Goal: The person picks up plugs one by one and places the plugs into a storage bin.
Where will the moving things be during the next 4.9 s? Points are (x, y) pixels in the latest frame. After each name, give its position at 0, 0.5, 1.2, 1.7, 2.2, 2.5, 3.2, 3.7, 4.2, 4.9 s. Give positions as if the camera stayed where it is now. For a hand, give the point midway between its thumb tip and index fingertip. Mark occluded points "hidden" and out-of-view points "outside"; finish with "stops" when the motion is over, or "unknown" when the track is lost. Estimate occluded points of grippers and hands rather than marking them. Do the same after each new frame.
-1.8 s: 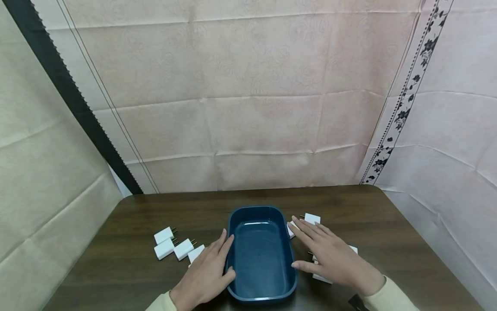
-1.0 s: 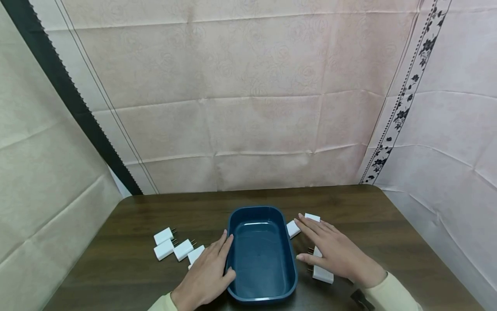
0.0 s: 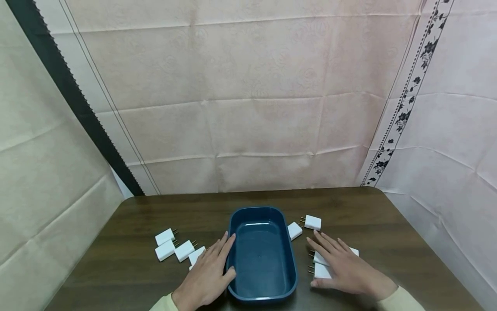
blue plastic storage bin: (261, 254) (261, 253) (261, 247) (261, 246) (261, 244) (261, 243) (262, 241) (261, 237) stops
white charger plug: (323, 272) (323, 272) (323, 272) (322, 266) (318, 261) (315, 257) (310, 248) (309, 243) stops
white charger plug: (321, 257) (321, 257) (322, 256) (319, 251) (314, 246) (311, 242) (307, 234) (306, 230) stops
white charger plug: (196, 254) (197, 254) (197, 250) (198, 249) (199, 248) (200, 248) (201, 246) (201, 243) stops
white charger plug: (353, 252) (353, 252) (351, 252) (348, 248) (347, 245) (345, 242) (340, 235) (339, 232) (336, 231) (333, 231)

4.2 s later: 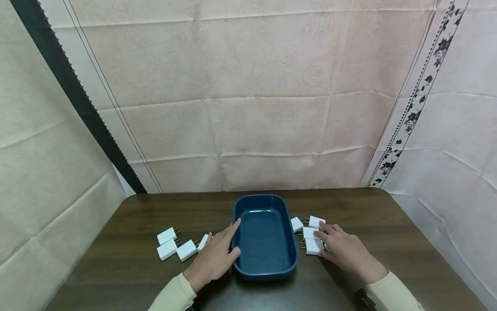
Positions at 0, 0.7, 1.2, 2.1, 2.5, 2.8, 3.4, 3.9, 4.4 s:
white charger plug: (315, 246) (313, 247) (312, 248) (315, 236) (308, 233) (302, 232) (288, 243) (282, 248) (278, 252)
right hand: (315, 244) (312, 249) (309, 249) (310, 236) (304, 232) (297, 233) (283, 243) (277, 249) (273, 253)

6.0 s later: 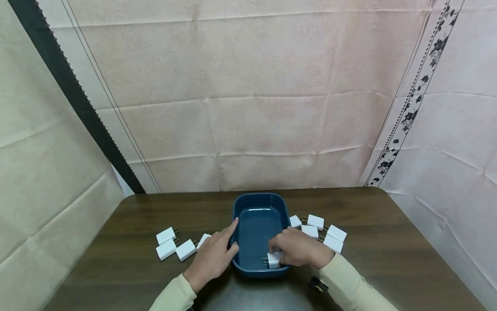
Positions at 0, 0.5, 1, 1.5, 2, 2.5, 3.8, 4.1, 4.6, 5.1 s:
right hand: (272, 259) (271, 259) (271, 260) (269, 258) (269, 256) (277, 239) (303, 232) (303, 234) stops

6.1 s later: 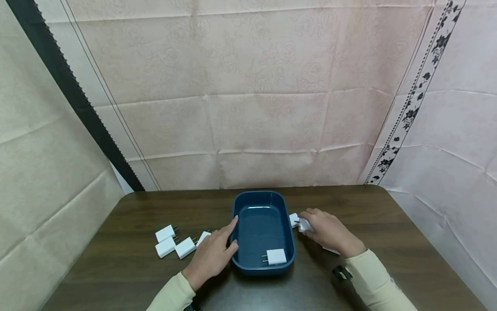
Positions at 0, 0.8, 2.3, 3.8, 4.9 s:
white charger plug: (304, 225) (304, 218) (282, 224) (274, 238) (274, 240)
right hand: (300, 225) (297, 217) (274, 222) (266, 238) (267, 240)

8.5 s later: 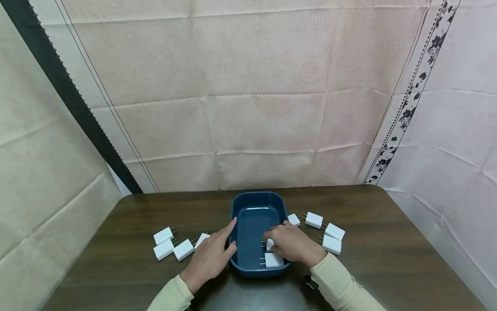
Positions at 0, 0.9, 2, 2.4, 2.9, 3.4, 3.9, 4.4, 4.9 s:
right hand: (264, 247) (264, 247) (265, 248) (265, 248) (265, 243) (268, 236) (273, 229) (279, 223) (285, 217)

